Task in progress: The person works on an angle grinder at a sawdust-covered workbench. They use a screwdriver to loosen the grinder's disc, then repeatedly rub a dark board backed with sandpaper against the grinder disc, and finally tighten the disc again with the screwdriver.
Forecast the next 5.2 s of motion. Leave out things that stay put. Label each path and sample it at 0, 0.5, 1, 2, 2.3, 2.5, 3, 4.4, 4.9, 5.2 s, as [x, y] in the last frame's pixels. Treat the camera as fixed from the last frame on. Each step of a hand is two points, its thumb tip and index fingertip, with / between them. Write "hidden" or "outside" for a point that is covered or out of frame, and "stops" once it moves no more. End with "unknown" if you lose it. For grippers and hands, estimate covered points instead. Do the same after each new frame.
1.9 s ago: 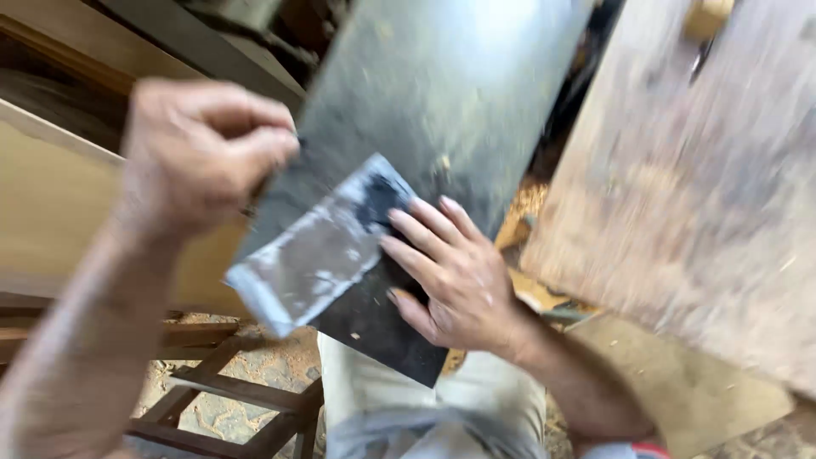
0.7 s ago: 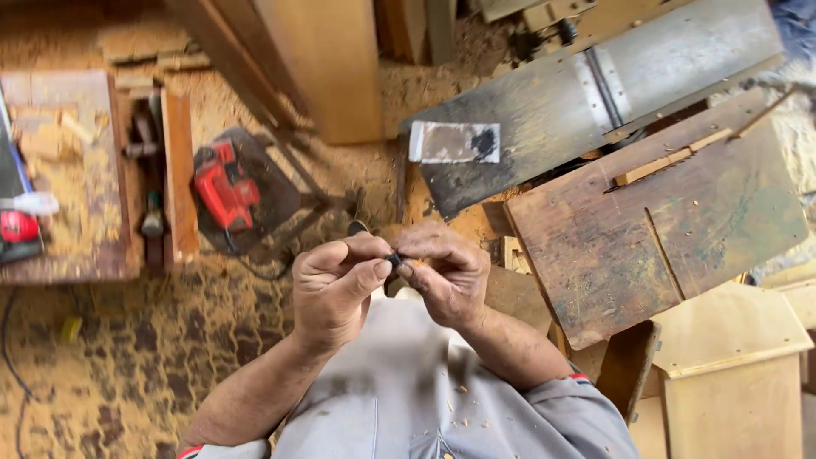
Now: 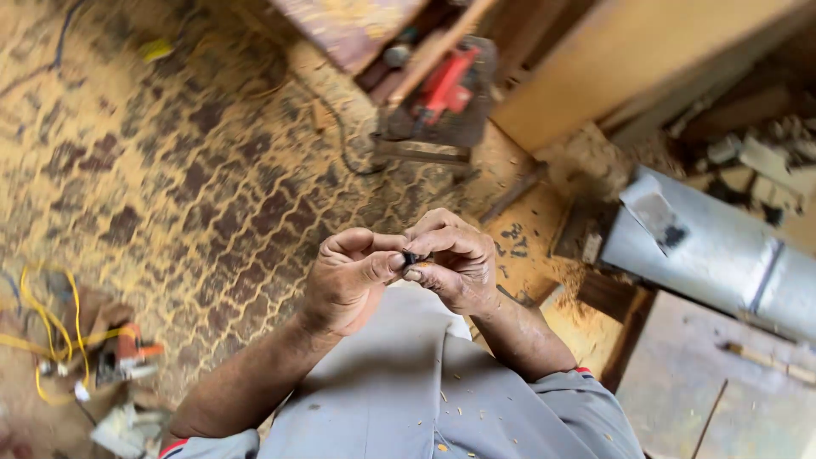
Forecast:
small black brush cap: [409, 259] [82, 225] [28, 25] outside outside outside outside outside outside outside
left hand: [386, 263]/[378, 248] [85, 232]/[82, 217] [27, 59]/[44, 50] outside outside outside outside outside outside outside
right hand: [406, 276]/[410, 252] [79, 239]/[58, 209] [9, 13]/[11, 2] outside outside outside outside outside outside outside

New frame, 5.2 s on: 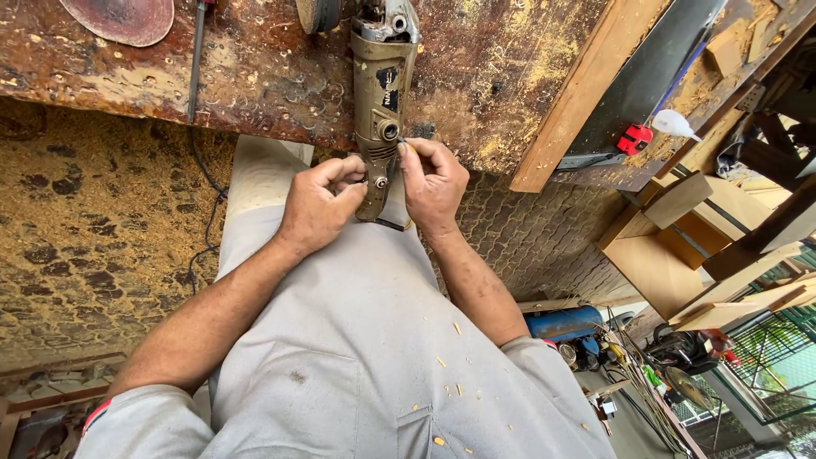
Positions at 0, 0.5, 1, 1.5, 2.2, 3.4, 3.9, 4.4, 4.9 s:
screwdriver with clear red handle: [203, 4] [203, 4] [203, 4] [203, 4] outside [462, 196] [479, 182] [466, 182] [468, 142]
left hand: [362, 188]/[364, 165] [351, 178]/[352, 156] [336, 161]/[338, 144] [237, 80]/[236, 88] [196, 42]/[200, 44] [418, 177]/[407, 188] [430, 167]/[418, 170] [423, 168]/[411, 175] [425, 143]/[419, 140]
right hand: [403, 145]/[405, 142] [397, 134]/[400, 139] [406, 134]/[411, 138] [398, 137]/[404, 141] [394, 141]/[398, 140] [411, 136]/[414, 136] [412, 135]/[417, 135] stops

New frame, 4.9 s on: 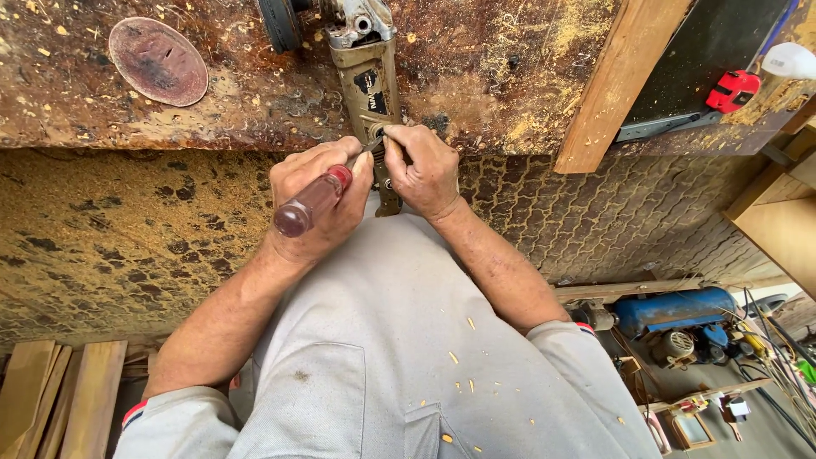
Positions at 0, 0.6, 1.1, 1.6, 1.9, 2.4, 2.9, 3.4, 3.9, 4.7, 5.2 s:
small black brush cap: [381, 133] [388, 131] [390, 131] [386, 132] [384, 132] [380, 133] [382, 131] [390, 128] [386, 117] [388, 127] [389, 133]
screwdriver with clear red handle: [337, 179] [351, 203] [346, 209] [333, 197] [318, 184] [242, 198] [235, 215] [319, 187] [349, 146] [370, 123] [374, 119]
left hand: [370, 155]/[361, 154] [381, 176]/[362, 184] [376, 181]/[356, 192] [371, 176]/[354, 183] [365, 169]/[348, 172] [311, 174]/[301, 198] [313, 180]/[305, 199] [363, 182]/[344, 200] [374, 170]/[353, 192] [392, 169]/[372, 180] [392, 165]/[372, 176]
right hand: [389, 138]/[391, 130] [401, 137]/[405, 128] [396, 136]/[401, 130] [393, 142]/[393, 131] [395, 142]/[392, 132] [389, 137]/[386, 130] [389, 132]/[391, 127] [407, 133]/[409, 125] [389, 154]/[391, 118] [402, 150]/[395, 131] [399, 137]/[402, 133]

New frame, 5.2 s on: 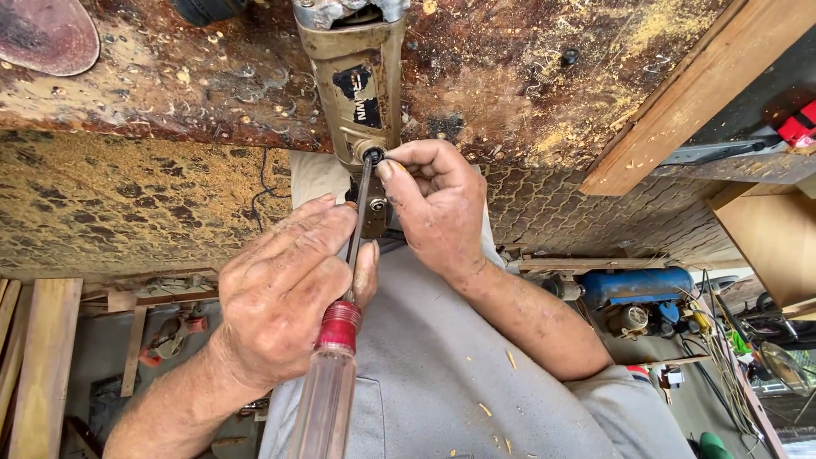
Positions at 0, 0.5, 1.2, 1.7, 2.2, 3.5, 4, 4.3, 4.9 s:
small black brush cap: [374, 156] [374, 154] [373, 157] [376, 151] [369, 152] [367, 141] [374, 137] stops
screwdriver with clear red handle: [338, 328] [324, 336] [371, 300] [271, 347] [297, 342] [120, 337] outside outside outside
left hand: [375, 249]/[341, 270] [362, 257]/[330, 269] [345, 284]/[355, 259] [325, 262]/[301, 290] [340, 258]/[303, 289] [213, 243]/[178, 273] outside outside outside
right hand: [388, 166]/[392, 158] [385, 157]/[391, 146] [387, 157]/[394, 148] [385, 156]/[396, 142] [379, 150]/[386, 145] [369, 151]/[376, 150] [373, 142]/[380, 142] stops

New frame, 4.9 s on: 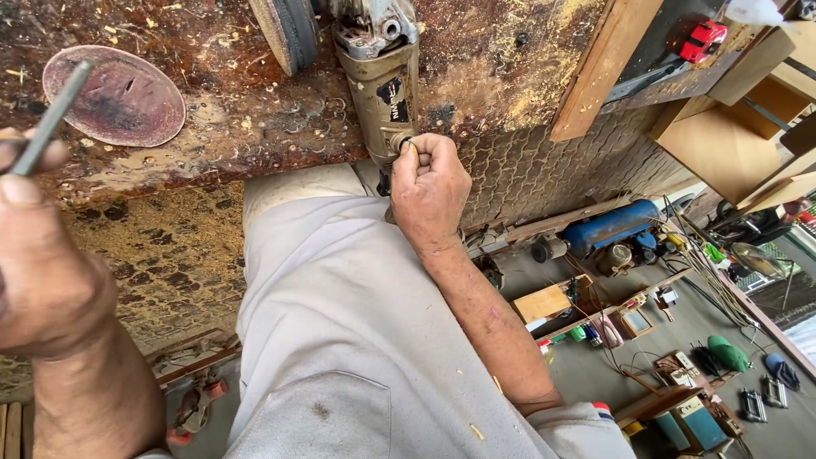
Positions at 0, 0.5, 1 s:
screwdriver with clear red handle: [23, 166] [129, 300] [371, 270]
left hand: [15, 188]/[39, 170] [183, 199]/[169, 235] [408, 212]/[384, 231]
right hand: [410, 145]/[415, 145] [408, 146]/[415, 144] [439, 152]/[440, 150]

